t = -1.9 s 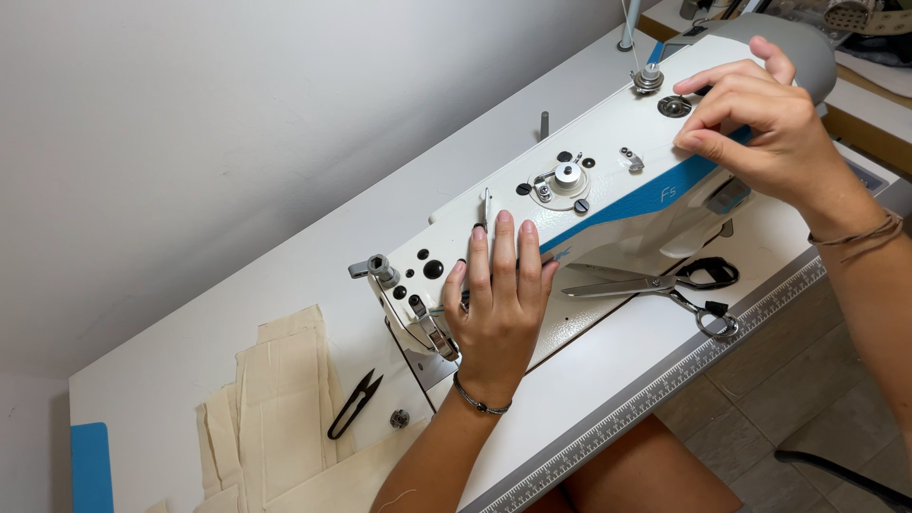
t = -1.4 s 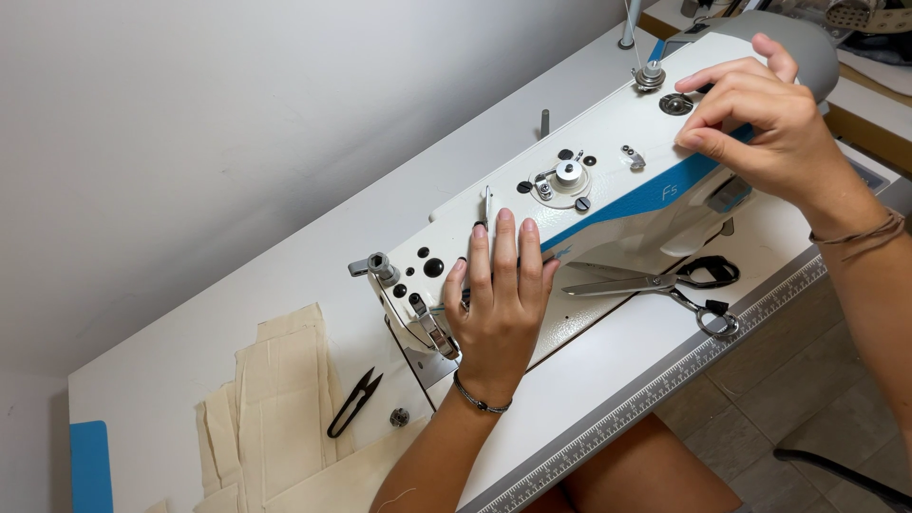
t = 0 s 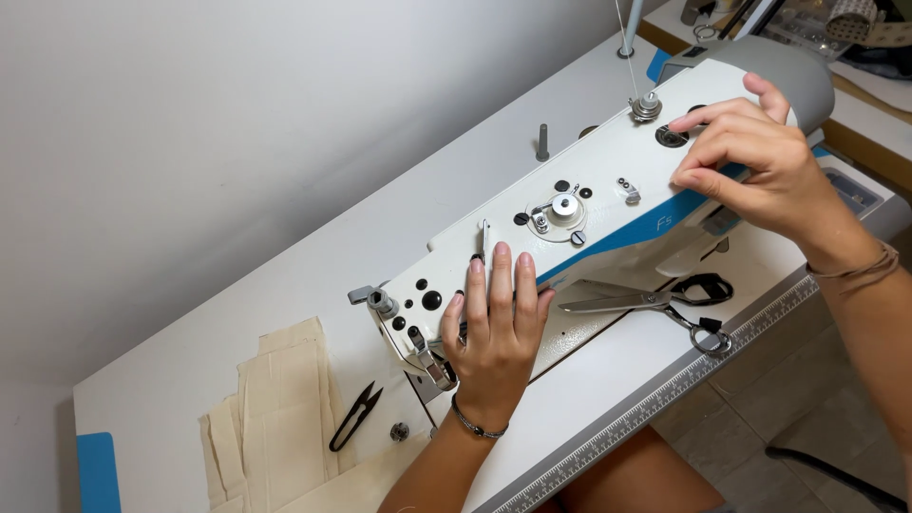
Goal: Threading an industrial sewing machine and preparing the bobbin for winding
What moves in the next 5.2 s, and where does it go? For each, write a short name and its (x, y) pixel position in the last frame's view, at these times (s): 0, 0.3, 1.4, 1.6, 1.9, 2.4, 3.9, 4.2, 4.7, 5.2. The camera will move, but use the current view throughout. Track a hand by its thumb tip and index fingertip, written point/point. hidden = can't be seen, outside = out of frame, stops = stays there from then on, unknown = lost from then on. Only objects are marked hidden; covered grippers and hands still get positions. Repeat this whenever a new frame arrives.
white sewing thread: (671, 181) (676, 193) (672, 199) (672, 199) (671, 200) (671, 203) (685, 206) (699, 200) (712, 198) (719, 196)
right hand: (678, 170)/(683, 184) (681, 189)/(690, 199) (677, 194)/(686, 203) (676, 197)/(685, 205) (675, 196)/(685, 206) (676, 199)/(687, 208) (691, 201)/(696, 209) (707, 188)/(711, 200) (719, 191)/(723, 198) (725, 191)/(726, 192)

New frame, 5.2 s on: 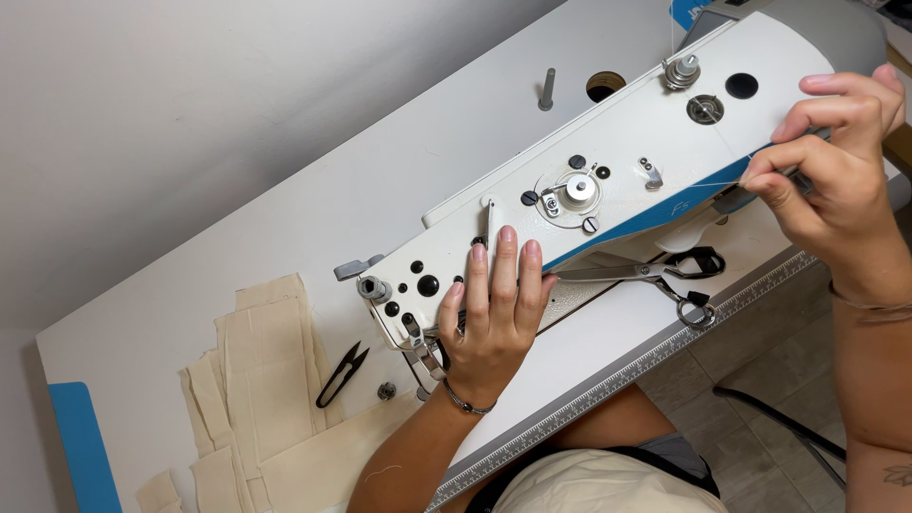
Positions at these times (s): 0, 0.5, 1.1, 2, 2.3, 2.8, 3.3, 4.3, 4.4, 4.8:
white sewing thread: (741, 180) (737, 184) (734, 180) (727, 184) (725, 184) (739, 173) (716, 187) (706, 184) stops
right hand: (751, 177)/(748, 175) (743, 178)/(746, 180) (749, 174)/(741, 178) (739, 176)/(734, 182) (736, 173)/(734, 183) (755, 163)/(752, 174) (727, 177)/(725, 186) (717, 174)/(715, 185) stops

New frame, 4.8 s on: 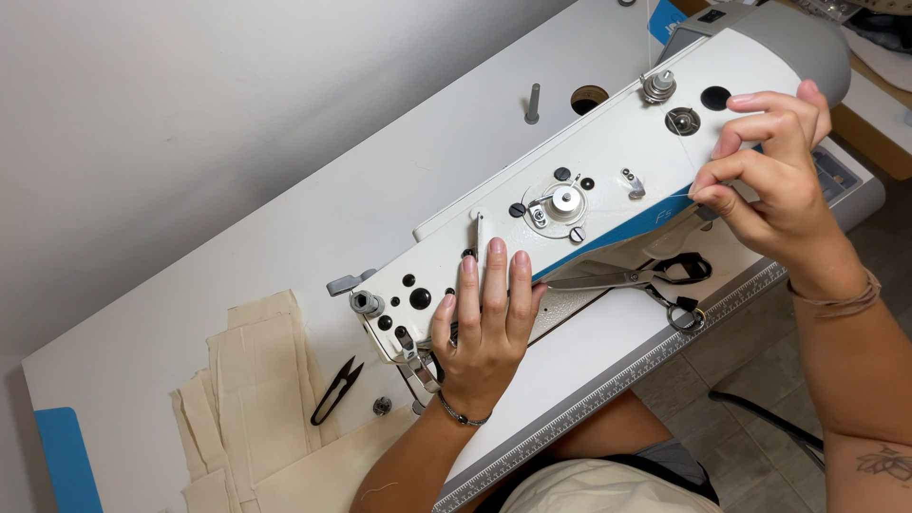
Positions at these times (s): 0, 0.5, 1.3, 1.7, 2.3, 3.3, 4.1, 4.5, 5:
white sewing thread: (690, 192) (697, 189) (694, 193) (699, 188) (698, 190) (705, 179) stops
right hand: (699, 183)/(698, 191) (709, 177)/(708, 190) (705, 182)/(703, 192) (710, 179)/(711, 187) (710, 178)/(708, 191) (717, 173)/(716, 174) stops

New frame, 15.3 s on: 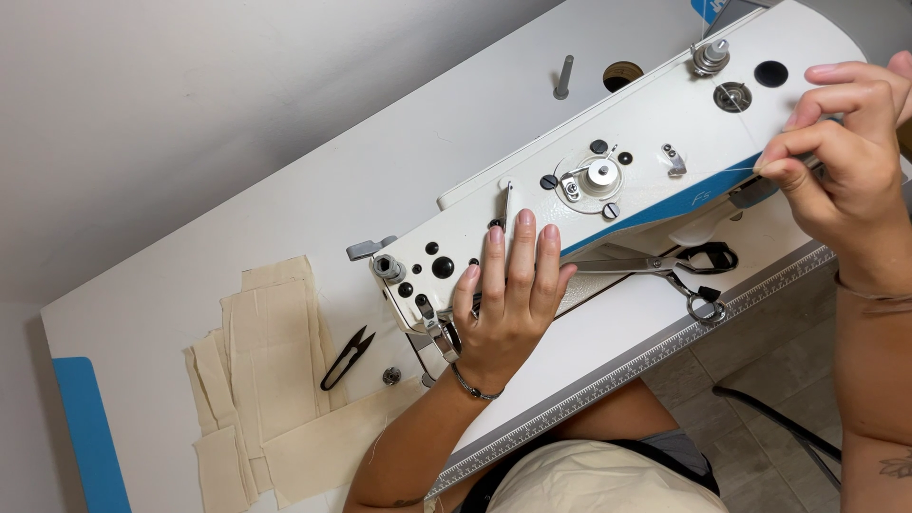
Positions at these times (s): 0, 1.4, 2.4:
white sewing thread: (755, 167) (757, 166) (745, 149)
right hand: (772, 161)/(763, 158) (774, 162)/(767, 157) (764, 142)/(759, 146)

